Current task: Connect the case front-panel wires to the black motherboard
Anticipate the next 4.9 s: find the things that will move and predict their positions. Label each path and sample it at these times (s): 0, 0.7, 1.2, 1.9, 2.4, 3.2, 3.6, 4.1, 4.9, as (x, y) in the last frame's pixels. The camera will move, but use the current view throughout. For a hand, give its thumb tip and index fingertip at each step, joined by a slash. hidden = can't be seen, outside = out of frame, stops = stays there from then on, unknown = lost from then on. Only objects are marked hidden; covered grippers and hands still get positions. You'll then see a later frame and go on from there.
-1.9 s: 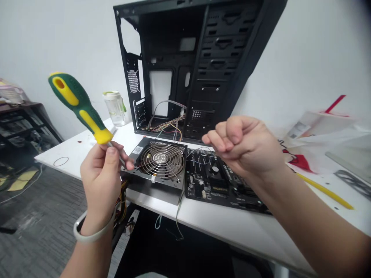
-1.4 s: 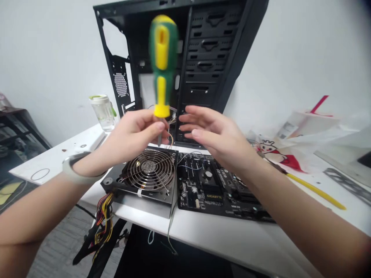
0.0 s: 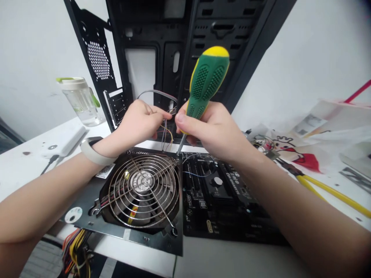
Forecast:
green and yellow screwdriver: (196, 107) (189, 106) (186, 107) (194, 107) (190, 107) (192, 106) (197, 104) (196, 107) (193, 107)
left hand: (159, 119)/(159, 132) (165, 119)/(163, 135) (175, 108)/(191, 96) (218, 98)/(206, 94) (193, 102)/(194, 80) (208, 108)/(203, 78) (214, 117)/(195, 95) (210, 121)/(201, 113) (203, 126)/(190, 117)
right hand: (159, 116)/(184, 129) (164, 122)/(175, 123) (165, 125)/(170, 121) (171, 130)/(177, 124) (175, 130)/(175, 116) (180, 132)/(175, 106) (188, 96)/(203, 59) (191, 94)/(205, 56) (187, 100)/(196, 54)

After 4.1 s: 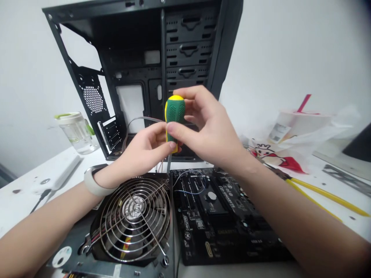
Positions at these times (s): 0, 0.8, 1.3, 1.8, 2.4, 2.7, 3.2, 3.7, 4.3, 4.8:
left hand: (186, 145)/(179, 138) (182, 149)/(172, 142) (183, 150)/(176, 143) (179, 144)/(175, 143) (179, 141)/(176, 143) (180, 143)/(178, 142) (181, 146)/(175, 143) (179, 144)/(177, 144) (176, 144)/(177, 143) (171, 145)/(174, 141)
right hand: (167, 125)/(172, 100) (166, 129)/(167, 96) (164, 132)/(161, 97) (165, 129)/(164, 102) (165, 126)/(165, 99) (168, 128)/(169, 101) (167, 130)/(166, 103) (169, 130)/(165, 102) (170, 129)/(167, 94) (172, 129)/(167, 101)

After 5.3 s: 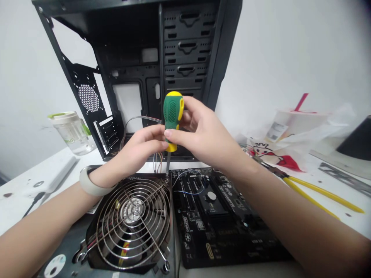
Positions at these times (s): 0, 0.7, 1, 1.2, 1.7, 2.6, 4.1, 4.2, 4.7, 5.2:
left hand: (172, 146)/(172, 142) (181, 148)/(176, 142) (188, 151)/(173, 141) (186, 145)/(165, 141) (178, 145)/(166, 142) (176, 146)/(169, 140) (179, 147)/(168, 143) (176, 142)/(169, 143) (169, 145)/(173, 145) (178, 150)/(175, 145)
right hand: (165, 133)/(164, 110) (167, 127)/(163, 108) (163, 130)/(161, 109) (172, 128)/(163, 99) (163, 129)/(164, 104) (165, 130)/(164, 107) (168, 134)/(166, 105) (170, 132)/(170, 109) (167, 136)/(169, 119) (170, 134)/(169, 115)

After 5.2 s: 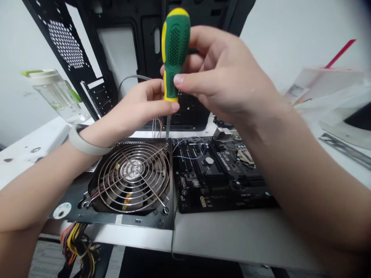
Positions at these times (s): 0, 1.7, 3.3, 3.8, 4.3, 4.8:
right hand: (171, 84)/(173, 49) (162, 90)/(173, 67) (166, 86)/(176, 31) (159, 84)/(182, 68) (167, 91)/(166, 10) (164, 85)/(170, 26)

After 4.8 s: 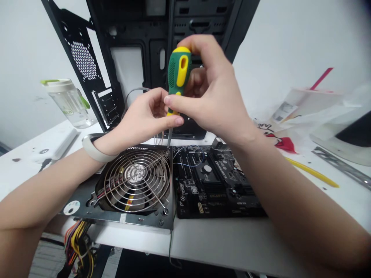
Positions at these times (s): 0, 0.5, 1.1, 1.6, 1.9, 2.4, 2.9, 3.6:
left hand: (191, 123)/(167, 113) (194, 124)/(179, 121) (192, 126)/(165, 118) (186, 123)/(168, 120) (194, 129)/(175, 122) (187, 125)/(178, 123) (188, 122)/(179, 127) (190, 129)/(175, 126)
right hand: (169, 102)/(175, 59) (175, 105)/(177, 53) (166, 101)/(179, 68) (170, 107)/(167, 56) (171, 110)/(171, 66) (168, 107)/(175, 67) (168, 106)/(175, 65) (173, 108)/(164, 59)

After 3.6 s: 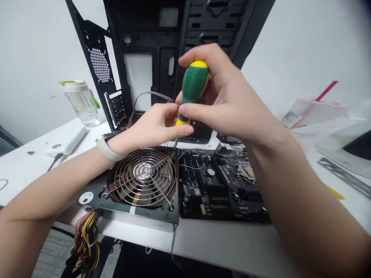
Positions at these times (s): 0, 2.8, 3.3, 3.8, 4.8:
green and yellow screwdriver: (187, 104) hidden hidden hidden (270, 190)
power supply with fan grille and cables: (137, 182) (97, 157) (98, 157) stops
left hand: (198, 132)/(182, 128) (113, 168)/(120, 157) (112, 156)/(116, 132) (160, 192)/(206, 175) (192, 201)/(182, 162)

